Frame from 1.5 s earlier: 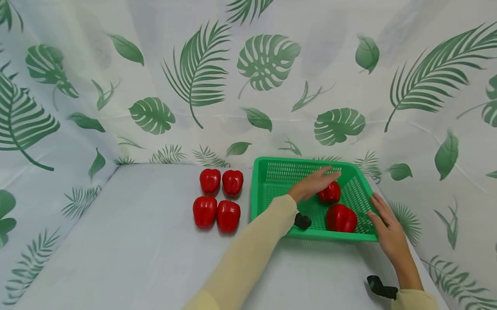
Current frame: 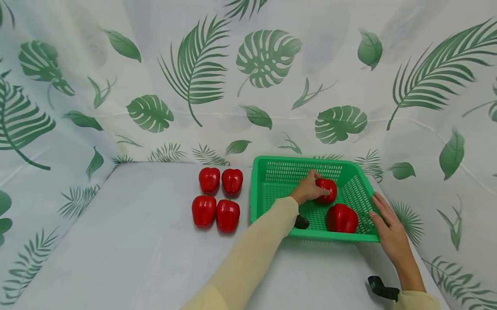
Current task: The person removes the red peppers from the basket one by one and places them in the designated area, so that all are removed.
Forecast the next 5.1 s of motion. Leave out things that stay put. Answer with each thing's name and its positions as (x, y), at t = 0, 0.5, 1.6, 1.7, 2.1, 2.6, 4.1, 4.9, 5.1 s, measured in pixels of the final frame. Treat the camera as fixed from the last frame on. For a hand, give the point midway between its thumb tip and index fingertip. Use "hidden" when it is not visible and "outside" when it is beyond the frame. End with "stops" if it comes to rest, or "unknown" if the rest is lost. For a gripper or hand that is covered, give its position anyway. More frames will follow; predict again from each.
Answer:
small red bell pepper: (325, 191) (323, 190) (267, 155) (258, 153) (228, 148) (200, 155) (185, 178) stops
left hand: (333, 185) (329, 182) (275, 146) (266, 144) (236, 139) (206, 145) (198, 171) (195, 169) (194, 169)

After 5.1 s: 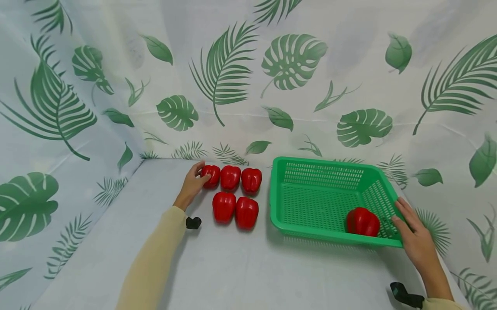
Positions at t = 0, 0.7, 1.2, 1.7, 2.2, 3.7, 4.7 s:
left hand: (215, 167) (225, 150) (259, 142) (285, 143) (314, 149) (369, 208) (375, 219)

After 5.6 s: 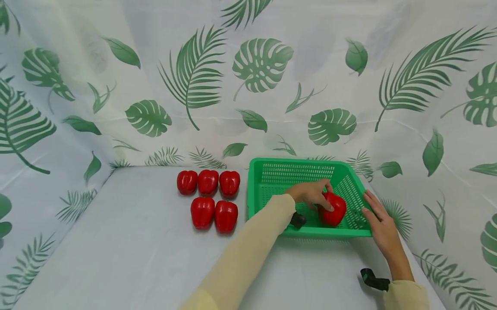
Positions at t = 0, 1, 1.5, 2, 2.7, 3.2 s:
large red bell pepper: (332, 209) (316, 191) (302, 184) (277, 173) (225, 176) (197, 183)
left hand: (340, 201) (322, 181) (309, 173) (283, 162) (231, 164) (204, 170)

